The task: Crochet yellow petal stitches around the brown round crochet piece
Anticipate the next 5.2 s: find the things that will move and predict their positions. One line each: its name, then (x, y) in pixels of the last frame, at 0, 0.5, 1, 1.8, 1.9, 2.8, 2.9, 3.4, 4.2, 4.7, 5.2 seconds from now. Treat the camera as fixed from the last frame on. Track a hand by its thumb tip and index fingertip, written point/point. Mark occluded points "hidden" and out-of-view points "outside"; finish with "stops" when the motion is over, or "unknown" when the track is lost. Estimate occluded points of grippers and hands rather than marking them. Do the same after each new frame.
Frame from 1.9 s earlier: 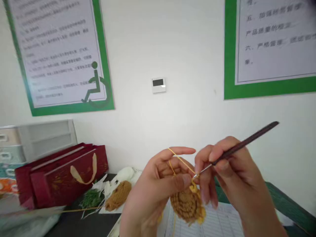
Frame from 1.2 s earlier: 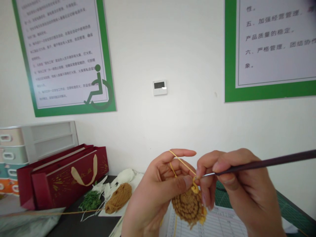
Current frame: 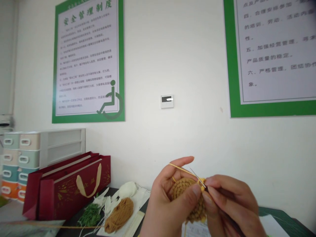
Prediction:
dark-handled crochet hook: (225, 212) (230, 169) (224, 175) (260, 207) (260, 191) (241, 170) (248, 172) (266, 207) (232, 218) (238, 172) (233, 180)
brown round crochet piece with yellow edging: (189, 199) (185, 202) (185, 195) (192, 216) (190, 216) (196, 209) (196, 209) (196, 209) (196, 205) (189, 204) (190, 197)
left hand: (203, 184)/(191, 159) (206, 189)/(193, 162) (199, 176)/(184, 157) (209, 204)/(182, 150) (207, 208)/(187, 152) (211, 203)/(192, 160) (210, 202)/(193, 160) (209, 201)/(193, 160) (211, 195)/(189, 155) (206, 194)/(188, 158) (199, 178)/(190, 159)
right hand: (204, 194)/(207, 192) (220, 170)/(213, 179) (209, 169)/(211, 185) (232, 201)/(231, 199) (243, 190)/(236, 190) (231, 174)/(224, 177) (235, 178)/(228, 178) (239, 203)/(236, 198) (215, 200)/(222, 201) (228, 172)/(219, 179) (215, 173)/(214, 185)

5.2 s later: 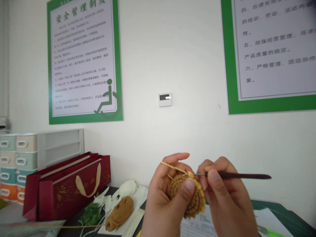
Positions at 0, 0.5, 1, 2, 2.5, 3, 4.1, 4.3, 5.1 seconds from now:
dark-handled crochet hook: (230, 176) (245, 203) (243, 200) (226, 171) (243, 169) (248, 169) (265, 177) (269, 189) (267, 197)
brown round crochet piece with yellow edging: (187, 195) (187, 197) (189, 203) (189, 205) (195, 194) stops
left hand: (195, 175)/(187, 156) (183, 165)/(183, 157) (205, 184)/(182, 151) (212, 196)/(192, 157) (214, 193)/(192, 158) (212, 193)/(192, 161) (213, 193)/(192, 164) (213, 193)/(191, 164) (215, 194)/(192, 165)
right hand: (212, 170)/(211, 181) (203, 188)/(205, 187) (203, 186)/(204, 186) (215, 176)/(207, 180) (226, 171)/(220, 171) (231, 172)/(224, 171) (239, 180)/(229, 180) (235, 186)/(231, 184) (236, 192)/(235, 189)

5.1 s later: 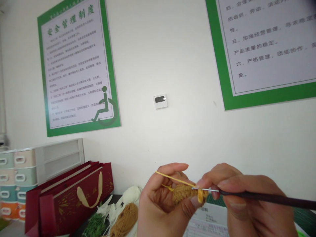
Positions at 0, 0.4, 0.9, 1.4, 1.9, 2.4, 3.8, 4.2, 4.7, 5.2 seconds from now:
dark-handled crochet hook: (257, 196) (257, 199) (249, 207) (242, 213) (242, 198) (217, 207) (214, 175) (216, 175) (227, 179) (227, 170)
brown round crochet piece with yellow edging: (189, 196) (188, 196) (186, 196) (192, 199) (190, 201) (184, 194) (185, 209) (187, 216) (187, 205) (188, 200)
left hand: (209, 197)/(186, 168) (212, 197)/(186, 168) (212, 195)/(185, 169) (212, 198)/(187, 167) (193, 189)/(178, 159) (197, 184)/(169, 153) (199, 207)/(163, 145) (202, 232)/(184, 162) (198, 194)/(176, 156) (199, 195)/(181, 165)

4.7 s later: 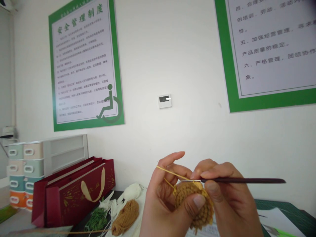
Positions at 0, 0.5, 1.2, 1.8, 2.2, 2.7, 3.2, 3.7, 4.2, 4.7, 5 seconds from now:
dark-handled crochet hook: (235, 180) (235, 171) (258, 192) (245, 221) (239, 210) (245, 176) (225, 181) (228, 176) (214, 208) (241, 204) (231, 178)
brown round crochet piece with yellow edging: (194, 203) (195, 199) (195, 200) (194, 200) (195, 206) (191, 200) (187, 199) (186, 194) (185, 196) (195, 202) (195, 201)
left hand: (205, 193)/(183, 155) (206, 194)/(187, 164) (206, 192)/(188, 164) (209, 193)/(188, 164) (207, 202)/(187, 162) (201, 193)/(180, 157) (195, 184)/(184, 158) (201, 188)/(181, 157) (204, 189)/(176, 156) (206, 196)/(178, 151) (201, 194)/(178, 153)
right hand: (209, 181)/(207, 180) (225, 175)/(217, 176) (233, 189)/(229, 188) (223, 208)/(224, 198) (214, 200)/(219, 201) (230, 175)/(220, 179) (209, 178)/(204, 182) (219, 173)/(211, 180) (204, 200)/(203, 199) (219, 196)/(224, 190) (228, 184)/(219, 179)

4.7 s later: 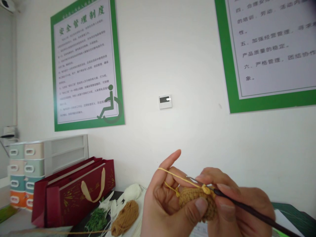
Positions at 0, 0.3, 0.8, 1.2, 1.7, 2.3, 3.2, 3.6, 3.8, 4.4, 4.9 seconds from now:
dark-handled crochet hook: (242, 206) (232, 180) (259, 199) (249, 220) (245, 210) (258, 204) (231, 193) (220, 180) (218, 175) (214, 174) (215, 171)
brown round crochet piece with yellow edging: (197, 203) (197, 203) (191, 198) (189, 198) (195, 205) (189, 198) (191, 208) (193, 206) (197, 214) (196, 207) (195, 206)
left hand: (207, 198)/(179, 153) (203, 196)/(179, 154) (204, 193)/(182, 160) (205, 192)/(180, 162) (205, 196)/(181, 159) (199, 188)/(160, 148) (193, 182)/(181, 159) (208, 203)/(174, 148) (214, 216)/(167, 145) (213, 202)/(192, 158) (205, 189)/(189, 159)
right hand: (220, 198)/(226, 192) (229, 186)/(221, 181) (235, 196)/(232, 190) (229, 212)/(224, 202) (217, 201)/(223, 203) (229, 193)/(225, 190) (208, 190)/(207, 189) (220, 183)/(210, 188) (221, 174)/(212, 186) (212, 165)/(213, 189) (208, 164)/(212, 188)

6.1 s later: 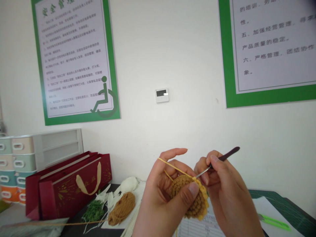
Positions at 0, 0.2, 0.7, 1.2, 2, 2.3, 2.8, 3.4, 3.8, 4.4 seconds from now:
dark-handled crochet hook: (217, 162) (217, 162) (216, 163) (206, 164) (213, 152) (220, 153) (214, 154) (242, 207) (242, 180) (231, 184)
brown round crochet piece with yellow edging: (189, 196) (189, 197) (190, 199) (187, 195) (196, 184) (205, 181) (205, 180) (191, 191) (206, 213) (189, 206)
left hand: (199, 181)/(184, 152) (201, 182)/(185, 153) (205, 186)/(187, 154) (201, 181)/(175, 144) (169, 154)/(173, 159) (173, 152)/(175, 151) (203, 170)/(182, 144) (196, 179)/(161, 143) (205, 201)/(172, 144) (196, 200)/(174, 155)
right hand: (208, 154)/(209, 175) (209, 154)/(209, 176) (207, 156)/(208, 175) (199, 157)/(201, 178) (203, 151)/(199, 159) (209, 151)/(205, 157) (204, 153)/(201, 160) (199, 183)/(198, 183) (227, 180)/(220, 182) (209, 181)/(210, 186)

